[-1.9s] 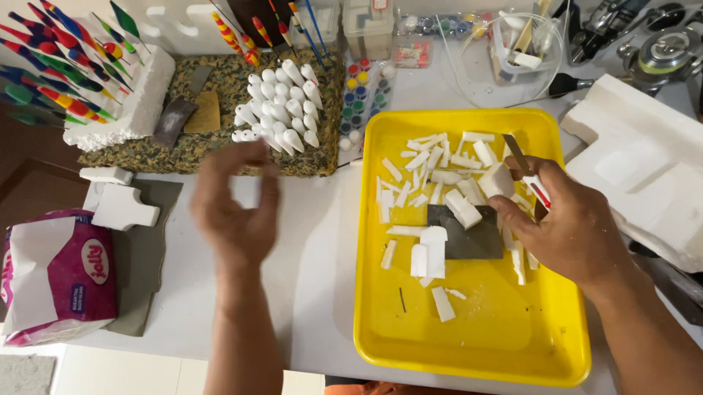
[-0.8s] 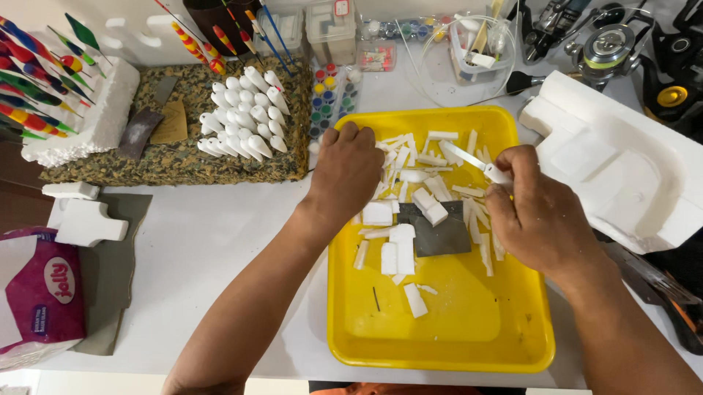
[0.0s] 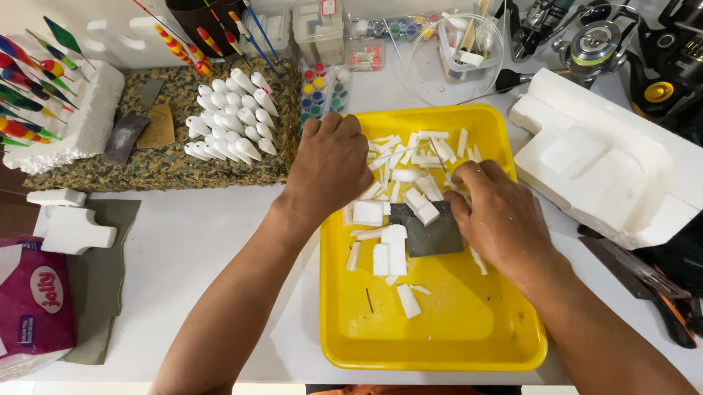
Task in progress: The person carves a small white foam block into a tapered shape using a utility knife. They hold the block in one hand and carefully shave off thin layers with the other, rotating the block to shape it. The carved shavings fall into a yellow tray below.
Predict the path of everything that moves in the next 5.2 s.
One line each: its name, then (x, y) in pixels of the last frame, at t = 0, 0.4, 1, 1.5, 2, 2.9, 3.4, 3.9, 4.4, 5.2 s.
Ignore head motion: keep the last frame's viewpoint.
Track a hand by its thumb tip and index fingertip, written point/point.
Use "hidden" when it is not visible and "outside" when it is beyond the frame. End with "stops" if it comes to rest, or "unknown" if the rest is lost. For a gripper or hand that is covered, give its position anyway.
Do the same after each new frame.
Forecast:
small white foam block: (368, 213) (372, 210) (379, 205) (406, 234) (399, 235) (386, 221) (363, 200) (369, 207) (359, 203) (361, 205)
red and white utility knife: (448, 176) (425, 167) (419, 196) stops
thin white stick: hidden hidden (460, 149) (444, 226) (454, 230) (468, 174) (440, 195) (455, 193) (431, 205) (421, 213)
left hand: (361, 161)/(355, 156) (390, 191)/(390, 183) (372, 231)/(378, 191) (396, 240)/(415, 217) (385, 242)/(410, 232) (379, 241)/(389, 202) (369, 218)/(366, 182) (376, 224)/(372, 187) (355, 216)/(369, 184) (354, 213)/(373, 186)
right hand: (452, 192)/(456, 173) (447, 196)/(427, 185) (476, 182)/(472, 174) (431, 224)/(422, 217) (421, 232)/(427, 223) (438, 214)/(441, 197) (481, 203)/(480, 195) (481, 195)/(474, 189) (495, 201)/(488, 194) (479, 214)/(466, 208)

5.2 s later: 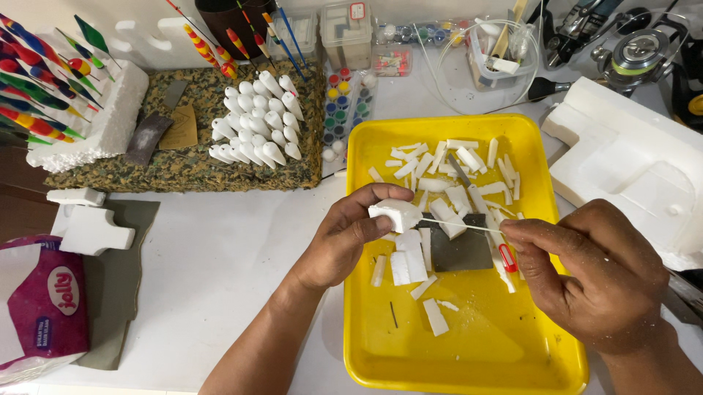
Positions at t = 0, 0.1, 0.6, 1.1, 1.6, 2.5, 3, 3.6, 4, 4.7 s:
small white foam block: (395, 215) (396, 215) (399, 216) (406, 222) (407, 215) (447, 280) stops
thin white stick: (461, 225) (461, 225) (462, 227) (466, 233) (468, 220) (470, 255) (472, 277) (467, 274) (462, 277) (460, 277)
left hand: (389, 223)/(408, 195) (391, 224)/(407, 196) (395, 225)/(409, 197) (405, 237)/(416, 204) (407, 237)/(408, 196) (447, 306)/(445, 262) stops
right hand: (526, 229)/(513, 221) (523, 230)/(512, 222) (515, 234)/(511, 224) (507, 240)/(512, 235) (514, 225)/(502, 211) (469, 270)/(464, 260) (492, 262)/(497, 244) (485, 263)/(484, 253) (477, 277)/(476, 262) (460, 281)/(478, 271)

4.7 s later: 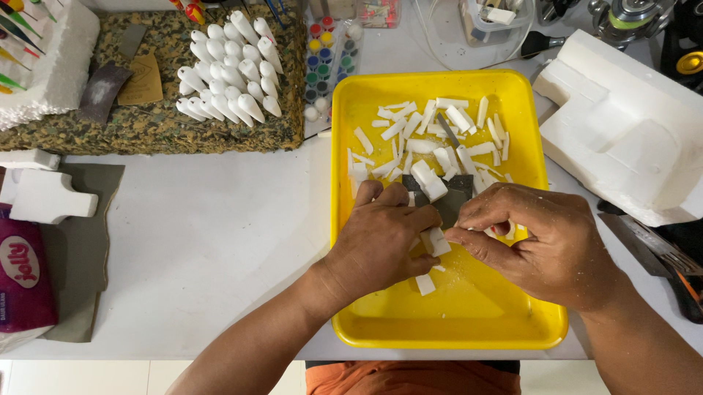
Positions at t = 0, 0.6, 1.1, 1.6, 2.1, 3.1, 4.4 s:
small white foam block: (436, 242) (436, 241) (436, 242) (436, 238) (436, 240) (416, 178) (449, 217)
red and white utility knife: (467, 163) (467, 163) (467, 163) (467, 163) (467, 163) (467, 163) (493, 170)
thin white stick: (451, 234) (449, 235) hidden hidden hidden (413, 200) (450, 237)
left hand: (435, 267)/(434, 225) (433, 268)/(429, 225) (434, 265)/(432, 225) (437, 253)/(440, 217) (438, 259)/(439, 224) (402, 187)/(413, 168) (430, 219)/(442, 217)
right hand: (452, 238)/(471, 227) (460, 233)/(452, 222) (455, 241)/(452, 233) (454, 242)/(462, 235) (445, 242)/(471, 238) (495, 188)/(498, 166) (470, 213)/(439, 179)

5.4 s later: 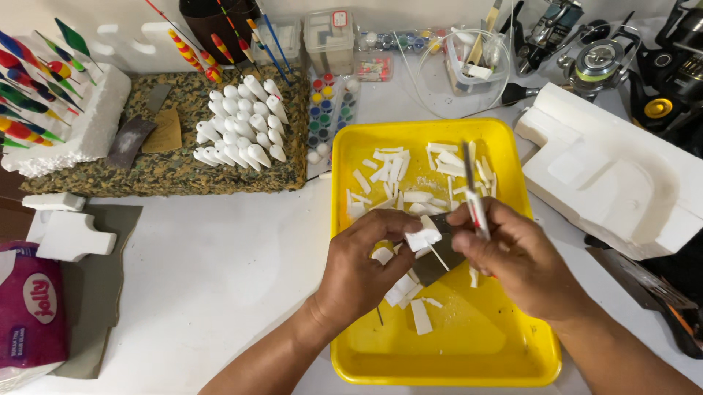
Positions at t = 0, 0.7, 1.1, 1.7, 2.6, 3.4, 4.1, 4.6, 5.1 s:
small white foam block: (423, 234) (436, 238) (410, 224) (400, 222) (399, 214) (404, 223) (414, 233) stops
red and white utility knife: (475, 204) (464, 233) (458, 224) (435, 244) (431, 237) (433, 238) (434, 232) (437, 232) (441, 230)
thin white stick: (437, 257) (447, 287) (426, 267) (408, 269) (409, 265) (410, 271) (421, 280) (420, 280) (416, 278)
left hand: (414, 244)/(417, 229) (423, 244)/(431, 234) (401, 228)/(399, 213) (393, 223)/(374, 220) (387, 222)/(379, 210) (398, 232)/(386, 220) (408, 241)/(399, 226) (407, 241)/(397, 226) (402, 239)/(390, 226)
right hand: (460, 245)/(451, 228) (446, 262)/(429, 229) (481, 245)/(459, 222) (457, 266)/(450, 245) (453, 260)/(445, 238) (446, 258)/(443, 243) (447, 254)/(442, 235) (450, 254)/(445, 234) (451, 248)/(446, 235)

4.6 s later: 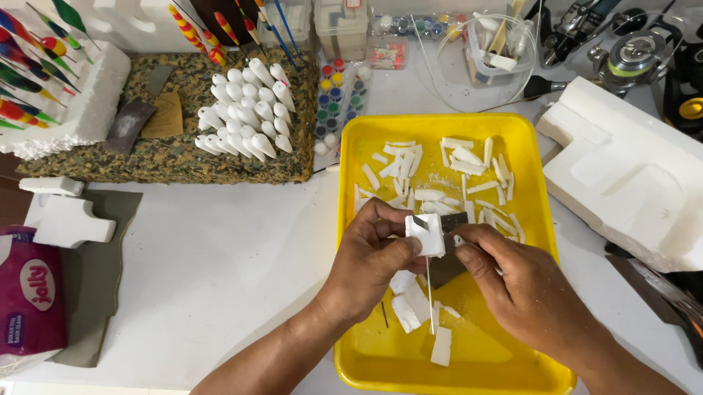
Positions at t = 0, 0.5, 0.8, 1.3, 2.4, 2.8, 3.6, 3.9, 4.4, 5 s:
small white foam block: (425, 235) (421, 231) (424, 233) (415, 213) (428, 231) (437, 240) (438, 240) (455, 241) (456, 236) (449, 240)
red and white utility knife: (453, 237) (456, 234) (459, 220) (457, 247) (450, 242) (454, 236) (486, 235) (495, 228) stops
thin white stick: (429, 283) (425, 281) (429, 280) (439, 271) (434, 282) (444, 289) (444, 280) (448, 286) (442, 282) (443, 288)
left hand: (417, 241)/(407, 225) (412, 239)/(400, 225) (416, 241)/(406, 224) (403, 226)/(400, 207) (415, 241)/(420, 217) (422, 247)/(425, 224) (429, 248)/(431, 225) (438, 265)/(438, 211) (443, 263)/(449, 225) (446, 269)/(437, 218)
right hand: (462, 257)/(457, 236) (464, 251)/(459, 236) (472, 239)/(462, 224) (473, 263)/(461, 247) (461, 258)/(451, 243) (463, 250)/(453, 240) (458, 268)/(465, 250) (467, 256)/(467, 236) (466, 254)/(478, 247) (465, 250)/(467, 226)

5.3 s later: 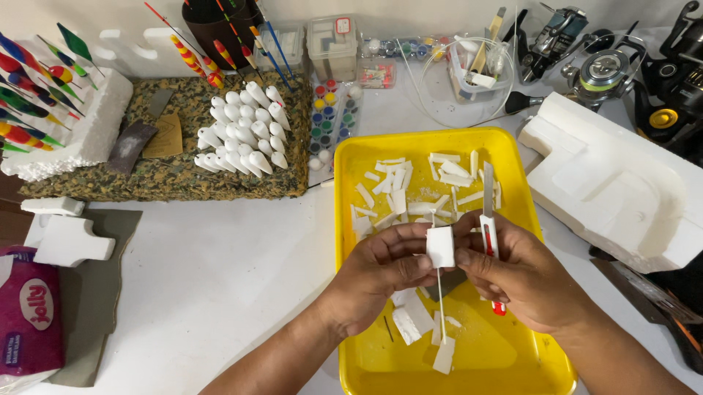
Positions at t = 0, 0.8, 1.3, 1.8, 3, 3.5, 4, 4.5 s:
small white foam block: (440, 247) (420, 228) (415, 225) (420, 231) (421, 244) (428, 255) (420, 250) (436, 264)
red and white utility knife: (489, 233) (452, 255) (449, 253) (447, 253) (440, 247) (445, 250) (445, 247) (449, 237)
thin white stick: (440, 293) (416, 278) (416, 276) (422, 280) (422, 289) (433, 300) (424, 295) (436, 300)
left hand: (428, 264)/(431, 232) (404, 238)/(407, 220) (400, 236)/(400, 218) (405, 243)/(404, 225) (411, 250)/(406, 232) (420, 264)/(414, 241) (413, 259)/(410, 236) (429, 273)/(425, 247)
right hand: (458, 259)/(454, 240) (467, 272)/(460, 264) (463, 267)/(458, 263) (455, 268)/(453, 259) (447, 262)/(447, 257) (450, 264)/(450, 264) (452, 260)/(455, 265) (460, 248)/(456, 254)

